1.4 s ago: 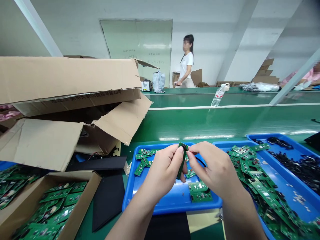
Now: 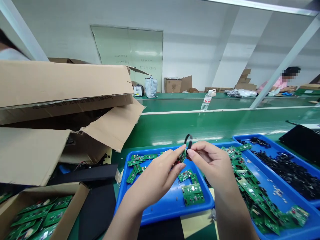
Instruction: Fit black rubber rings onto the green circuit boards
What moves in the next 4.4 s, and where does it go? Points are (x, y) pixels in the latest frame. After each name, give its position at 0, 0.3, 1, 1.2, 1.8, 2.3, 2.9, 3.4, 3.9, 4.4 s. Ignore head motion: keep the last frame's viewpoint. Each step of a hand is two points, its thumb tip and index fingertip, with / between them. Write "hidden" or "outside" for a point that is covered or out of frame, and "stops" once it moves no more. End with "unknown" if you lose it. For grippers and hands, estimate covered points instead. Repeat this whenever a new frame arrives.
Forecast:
green circuit board: (182, 157) (178, 152) (175, 152) (177, 155) (176, 159) (176, 154) (179, 166) (177, 164) (174, 160) (182, 157)
curved black rubber strip: (189, 138) (190, 135) (200, 192) (210, 189) (199, 178) (187, 156) (196, 184) (189, 156) (191, 157) (199, 169)
left hand: (183, 165)/(189, 147) (179, 158)/(182, 145) (171, 153)/(177, 143) (175, 159)/(181, 144) (181, 163)/(187, 150) (179, 160)/(185, 145) (181, 158)/(186, 174) (179, 151)/(178, 171) (175, 148)/(183, 162) (179, 153)/(177, 173)
right hand: (188, 152)/(188, 156) (191, 156)/(185, 158) (182, 162)/(182, 174) (185, 162)/(184, 176) (184, 155)/(188, 166) (182, 157)/(176, 159) (188, 154)/(187, 161) (184, 153)/(186, 154) (186, 152)/(181, 154) (195, 150)/(188, 152)

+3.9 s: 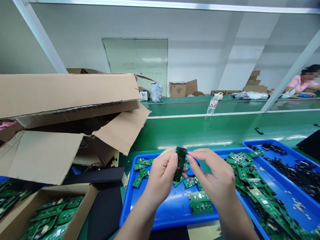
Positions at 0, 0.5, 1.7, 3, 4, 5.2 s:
green circuit board: (179, 164) (187, 161) (182, 162) (184, 161) (187, 167) hidden
curved black rubber strip: (197, 162) (205, 174) (213, 158) (208, 180) (188, 136) (206, 130)
left hand: (180, 152)/(188, 166) (185, 158)/(183, 177) (176, 162)/(186, 151) (179, 162)/(186, 151) (192, 161)/(196, 169) (181, 166)/(178, 165)
right hand: (192, 156)/(187, 159) (200, 154)/(193, 157) (201, 156)/(193, 171) (190, 165)/(193, 177) (191, 155)/(195, 132) (207, 144)/(211, 129)

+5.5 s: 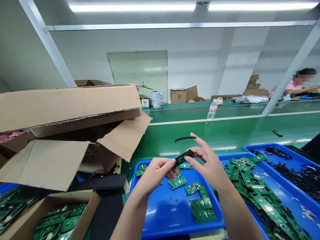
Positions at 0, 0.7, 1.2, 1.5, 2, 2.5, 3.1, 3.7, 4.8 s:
curved black rubber strip: (186, 138) (181, 150) (176, 166) (176, 166) (182, 173) (182, 166) (182, 166) (184, 168) (183, 162)
green circuit board: (182, 158) (155, 155) (163, 162) (163, 161) (168, 163) (175, 168) (176, 167) (177, 168) (168, 162)
left hand: (177, 159)/(178, 174) (167, 158)/(170, 155) (179, 165)/(172, 170) (178, 162)/(171, 169) (182, 162)/(179, 169) (179, 163)/(185, 154) (178, 166)/(186, 159) (179, 165)/(188, 166) (169, 160)/(176, 166)
right hand: (187, 157)/(190, 134) (189, 165)/(186, 146) (188, 164)/(177, 157) (185, 161)/(177, 148) (185, 164)/(183, 165) (188, 169)/(184, 171) (185, 170)/(181, 175) (185, 168)/(182, 175) (195, 162)/(195, 154)

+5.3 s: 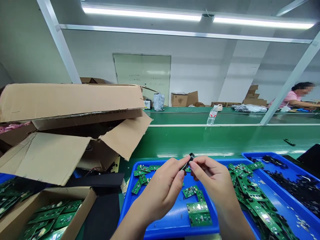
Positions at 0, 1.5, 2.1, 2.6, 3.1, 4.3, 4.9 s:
curved black rubber strip: (192, 156) (191, 190) (184, 171) (187, 167) (191, 167) (192, 164) (185, 171)
green circuit board: (185, 165) (177, 166) (180, 171) (180, 173) (183, 183) (179, 169) (176, 165)
left hand: (183, 172)/(191, 158) (180, 173)/(183, 156) (185, 181)/(189, 163) (181, 173)/(184, 154) (185, 186)/(192, 169) (179, 174)/(187, 162) (179, 172)/(182, 157)
right hand: (189, 164)/(188, 169) (185, 178)/(186, 189) (185, 172)/(184, 175) (190, 166)/(186, 169) (197, 165)/(192, 165) (191, 171)/(189, 171) (193, 177)/(184, 174)

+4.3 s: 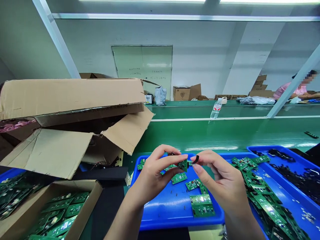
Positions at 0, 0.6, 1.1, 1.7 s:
curved black rubber strip: (195, 159) (188, 166) hidden hidden
left hand: (182, 169)/(191, 157) (182, 168)/(185, 153) (180, 164)/(184, 154) (185, 170)/(185, 155)
right hand: (195, 167)/(193, 166) (196, 172)/(187, 169) (186, 171)/(186, 176) (188, 169)/(191, 178)

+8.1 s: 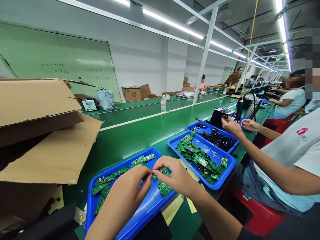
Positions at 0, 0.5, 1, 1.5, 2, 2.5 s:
left hand: (149, 175)/(151, 183) (151, 176)/(153, 180) (148, 177)/(146, 160) (149, 182)/(149, 167) unknown
right hand: (155, 171)/(154, 175) (157, 173)/(157, 177) (170, 158)/(171, 158) (175, 168)/(176, 165) (176, 170)/(177, 166) unknown

